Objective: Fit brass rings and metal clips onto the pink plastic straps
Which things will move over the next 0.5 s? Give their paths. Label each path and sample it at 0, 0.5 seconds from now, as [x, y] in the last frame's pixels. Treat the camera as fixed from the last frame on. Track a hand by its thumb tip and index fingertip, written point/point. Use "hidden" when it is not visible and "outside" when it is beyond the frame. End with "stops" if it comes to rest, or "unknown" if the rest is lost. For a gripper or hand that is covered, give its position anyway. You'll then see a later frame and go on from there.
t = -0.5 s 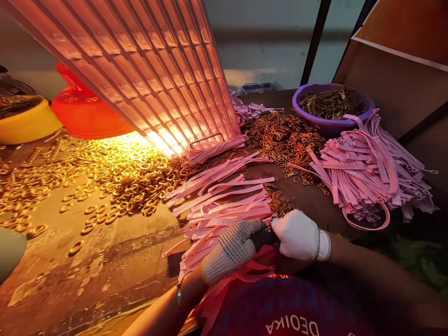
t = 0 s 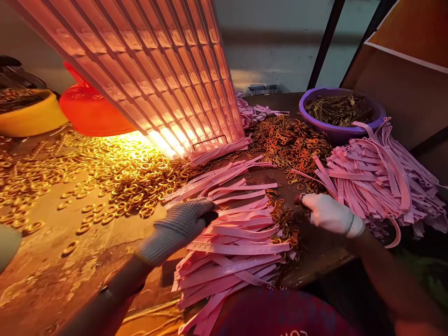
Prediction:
left hand: [217, 213]/[218, 214] [238, 187]/[244, 183]

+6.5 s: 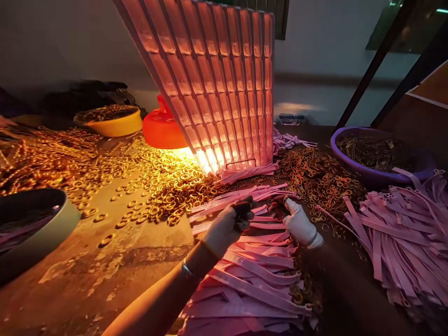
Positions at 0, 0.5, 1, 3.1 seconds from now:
bunch of brass rings: [243, 215] [258, 219] [255, 236] hidden
metal clip: [280, 203] [276, 206] [279, 213] [308, 234]
left hand: [246, 205]/[248, 198] [268, 212]/[272, 205] [269, 217]/[264, 226] unknown
right hand: [279, 214]/[272, 204] [265, 212]/[271, 206] [278, 223]/[272, 208] [316, 250]/[302, 236]

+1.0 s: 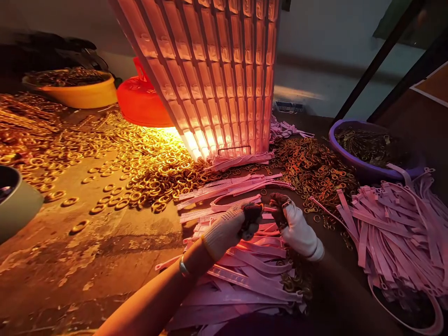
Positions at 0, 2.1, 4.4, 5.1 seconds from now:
bunch of brass rings: [249, 227] hidden hidden [250, 261]
metal clip: [274, 204] [302, 225] hidden hidden
right hand: [272, 214]/[267, 198] [308, 241]/[296, 227] [303, 197]/[302, 197] [287, 211]/[279, 204]

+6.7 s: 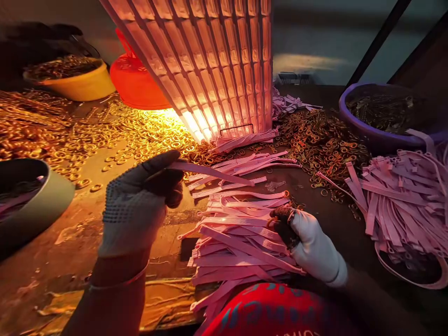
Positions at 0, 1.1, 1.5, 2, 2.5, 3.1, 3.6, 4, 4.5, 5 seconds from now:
pink plastic strap: [210, 172] [289, 191] [286, 193] [278, 199] [256, 223] hidden hidden hidden hidden hidden
bunch of brass rings: hidden hidden hidden hidden hidden [251, 222] [254, 233] [257, 241] hidden hidden
metal clip: [277, 218] [296, 201] [296, 200] [284, 216] [293, 226] hidden hidden hidden hidden hidden
metal clip: hidden hidden hidden hidden hidden hidden [272, 204] [283, 206] [273, 217] [278, 203]
left hand: [181, 174]/[177, 157] [293, 203]/[284, 215] [284, 218]/[286, 221] [277, 225]/[282, 226] unknown
right hand: [279, 228]/[269, 222] [302, 215]/[295, 213] [298, 213]/[296, 217] [289, 228]/[289, 229] [294, 231]/[299, 225] [322, 159]/[320, 159] [280, 215]/[260, 203] [274, 212]/[270, 196] [283, 230]/[279, 223] [281, 211]/[275, 210]

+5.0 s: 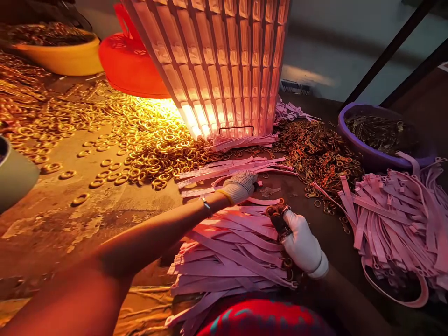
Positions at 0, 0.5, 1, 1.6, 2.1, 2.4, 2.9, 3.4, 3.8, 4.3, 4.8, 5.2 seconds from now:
pink plastic strap: [217, 189] [238, 194] [241, 206] [237, 207] hidden hidden hidden hidden hidden hidden hidden hidden
pink plastic strap: hidden hidden hidden hidden hidden hidden hidden hidden hidden hidden [256, 170] [274, 217]
bunch of brass rings: hidden hidden hidden hidden [247, 208] [259, 213] [258, 217] hidden hidden hidden hidden hidden
metal clip: [273, 211] [272, 200] [273, 215] [263, 222] hidden hidden hidden hidden hidden hidden hidden hidden
metal clip: hidden hidden hidden hidden hidden hidden [291, 195] [281, 210] [283, 214] [290, 207] [295, 218] [290, 217]
left hand: [260, 180]/[257, 184] [259, 195]/[252, 208] [267, 226]/[264, 236] [257, 231]/[263, 235] [254, 187]/[259, 189] [262, 195]/[271, 193] [268, 203]/[267, 194] [277, 217]/[273, 210] [278, 219]/[274, 200] [287, 203]/[290, 202] [309, 172]/[305, 170] [281, 212]/[275, 223]
right hand: [276, 220]/[270, 218] [276, 217]/[269, 210] [282, 229]/[274, 225] [267, 236]/[267, 231] [314, 175]/[309, 176] [310, 173]/[307, 173] [291, 197]/[285, 183] [282, 219]/[282, 202] [284, 226]/[275, 212] [289, 219]/[285, 221] [304, 232]/[299, 218] [297, 237]/[285, 216]

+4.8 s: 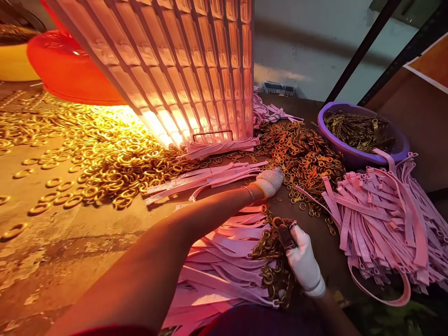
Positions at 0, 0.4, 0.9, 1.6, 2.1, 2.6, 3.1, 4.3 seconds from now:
pink plastic strap: [238, 177] [252, 232] [230, 232] [224, 238] [226, 237] [225, 238] [245, 231] [232, 223]
metal clip: [279, 227] [268, 231] [242, 266] [231, 282] [236, 276] [236, 272] hidden hidden
left hand: [292, 175]/[288, 174] [257, 227]/[252, 240] [237, 269]/[234, 282] [223, 295]/[235, 280] [232, 289]/[237, 294] [225, 276]/[225, 289] [227, 232]/[223, 239] [257, 214]/[255, 218]
right hand: [289, 242]/[282, 227] [276, 253]/[261, 231] [257, 266]/[252, 278] [248, 281]/[242, 295] [257, 276]/[248, 278] [237, 291]/[247, 289] [234, 289]/[242, 290] [300, 261]/[286, 243]

